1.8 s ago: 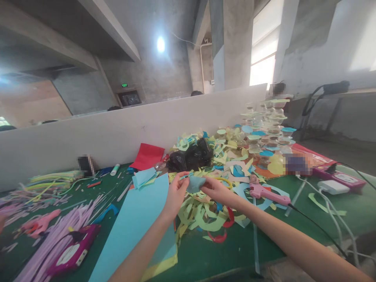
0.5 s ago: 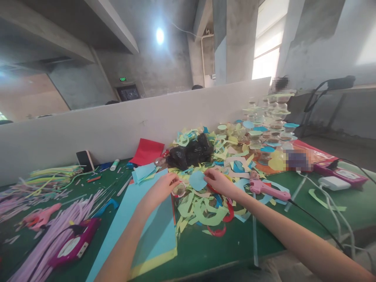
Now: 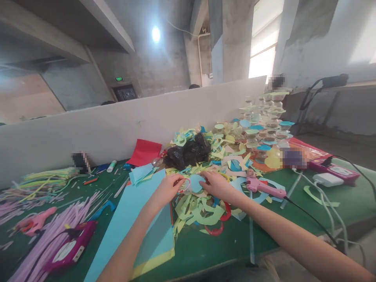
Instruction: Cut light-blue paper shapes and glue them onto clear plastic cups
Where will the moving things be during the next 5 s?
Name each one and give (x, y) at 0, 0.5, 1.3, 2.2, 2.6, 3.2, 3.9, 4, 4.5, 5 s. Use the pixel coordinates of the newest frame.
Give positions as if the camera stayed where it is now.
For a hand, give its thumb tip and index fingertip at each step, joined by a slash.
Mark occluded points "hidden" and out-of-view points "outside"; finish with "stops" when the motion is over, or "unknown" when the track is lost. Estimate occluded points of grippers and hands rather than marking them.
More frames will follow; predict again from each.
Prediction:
clear plastic cup: (184, 186) (193, 185) (190, 179) (191, 180) (192, 180) (201, 187) (206, 189) stops
pink hot glue gun: (264, 188) (264, 188) (264, 188) (260, 184) (259, 183) (258, 181) (246, 190) stops
left hand: (185, 180)/(187, 184) (193, 180)/(193, 185) (193, 181)/(190, 173) (195, 183)/(192, 177) (195, 183)/(193, 179) (205, 193)/(202, 181) (209, 197)/(204, 183) stops
right hand: (201, 183)/(199, 178) (201, 178)/(193, 181) (192, 185)/(191, 184) (262, 187)/(261, 185) unknown

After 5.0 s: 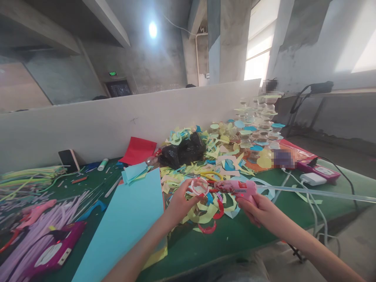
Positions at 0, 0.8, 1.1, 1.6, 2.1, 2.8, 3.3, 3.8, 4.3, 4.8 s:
clear plastic cup: (200, 188) (203, 188) (204, 189) (205, 190) (205, 189) (204, 188) (207, 190) (207, 190) (204, 188) (201, 185)
pink hot glue gun: (239, 188) (241, 181) (238, 184) (239, 185) (238, 184) (244, 180) (237, 187) (236, 187) (237, 186) (238, 190)
right hand: (235, 198)/(250, 213) (236, 191)/(244, 203) (234, 193)/(242, 206) (235, 194)/(242, 206) (235, 194)/(245, 207) (239, 189)/(242, 201) (233, 195)/(235, 209) (233, 194)/(239, 209) (235, 195)/(243, 209) (235, 199)/(239, 212)

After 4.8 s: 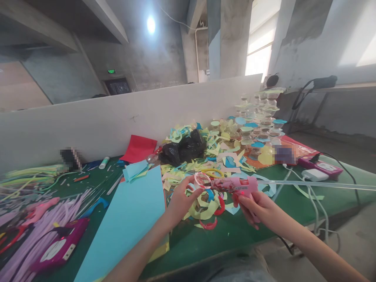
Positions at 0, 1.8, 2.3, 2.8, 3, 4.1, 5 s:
light-blue paper circle: hidden (193, 184) (193, 184) (193, 184) (191, 183) (188, 169) (183, 170)
clear plastic cup: (201, 182) (189, 172) (179, 167) (185, 180) (183, 179) (184, 176) (181, 178)
pink hot glue gun: (239, 186) (257, 172) (252, 181) (257, 185) stops
left hand: (201, 188)/(198, 179) (189, 177)/(186, 171) (180, 172)/(178, 167) (187, 186)/(185, 179) (185, 185)/(182, 178) stops
right hand: (236, 195)/(240, 208) (251, 181)/(259, 191) (255, 183)/(254, 181) (196, 179)/(197, 178) (193, 181)/(195, 180) (194, 173)/(196, 176) (191, 179)/(191, 181)

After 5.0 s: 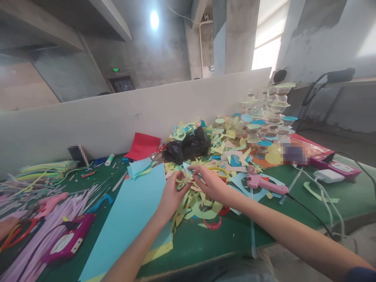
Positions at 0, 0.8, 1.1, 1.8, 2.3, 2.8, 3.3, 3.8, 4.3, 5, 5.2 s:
right hand: (195, 177)/(195, 179) (195, 177)/(188, 177) (196, 176)/(186, 175) (199, 178)/(195, 175) (197, 178)/(195, 178) (197, 176)/(196, 179) (196, 178)/(196, 180) (196, 182)/(194, 179) (195, 180)/(196, 181) (195, 181)/(194, 181) (196, 180)/(190, 173)

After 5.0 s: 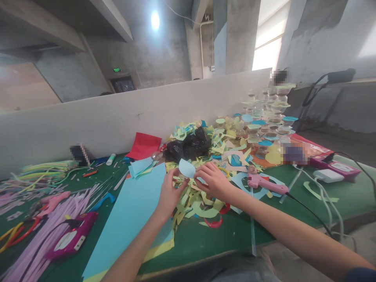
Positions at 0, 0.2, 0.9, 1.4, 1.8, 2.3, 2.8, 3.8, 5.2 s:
light-blue paper circle: (187, 168) (188, 169) (192, 172) (194, 194) (195, 198) (196, 199) (196, 200) (192, 185) (187, 178)
clear plastic cup: (184, 177) (184, 177) (187, 178) (193, 194) (195, 198) (196, 199) (196, 199) (193, 185) (191, 181)
left hand: (188, 178)/(183, 172) (188, 179)/(183, 172) (190, 179)/(185, 171) (195, 197)/(198, 188) (197, 200)/(200, 191) (197, 200)/(199, 193) (190, 204)/(188, 193) (175, 178)/(177, 179) (188, 180)/(191, 180)
right hand: (196, 180)/(195, 180) (197, 179)/(191, 172) (203, 173)/(198, 151) (214, 154)/(208, 141) (207, 161)/(201, 148) (197, 175)/(190, 167) (195, 201)/(190, 195) (196, 190)/(189, 182) (195, 185)/(193, 181)

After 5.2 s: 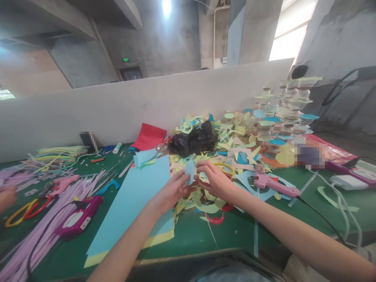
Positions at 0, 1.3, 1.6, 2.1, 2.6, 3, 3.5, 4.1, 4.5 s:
light-blue paper circle: (190, 172) (199, 174) (199, 181) (198, 182) (196, 181) (195, 180) (194, 179) (187, 166) (183, 162)
clear plastic cup: (194, 175) (197, 177) (199, 182) (198, 183) (196, 182) (195, 181) (194, 180) (189, 169) (184, 164)
left hand: (191, 174)/(193, 174) (193, 182)/(197, 170) (190, 183)/(190, 169) (188, 179)/(190, 169) (187, 176)/(190, 167) (184, 174)/(187, 166) (183, 171)/(186, 168) (195, 170)/(190, 169) (185, 165)/(183, 161)
right hand: (198, 179)/(195, 175) (197, 178)/(196, 170) (199, 185)/(199, 177) (193, 185)/(194, 173) (194, 184)/(196, 181) (193, 184)/(194, 181) (195, 179)/(195, 177) (194, 177)/(190, 168) (211, 167)/(214, 167)

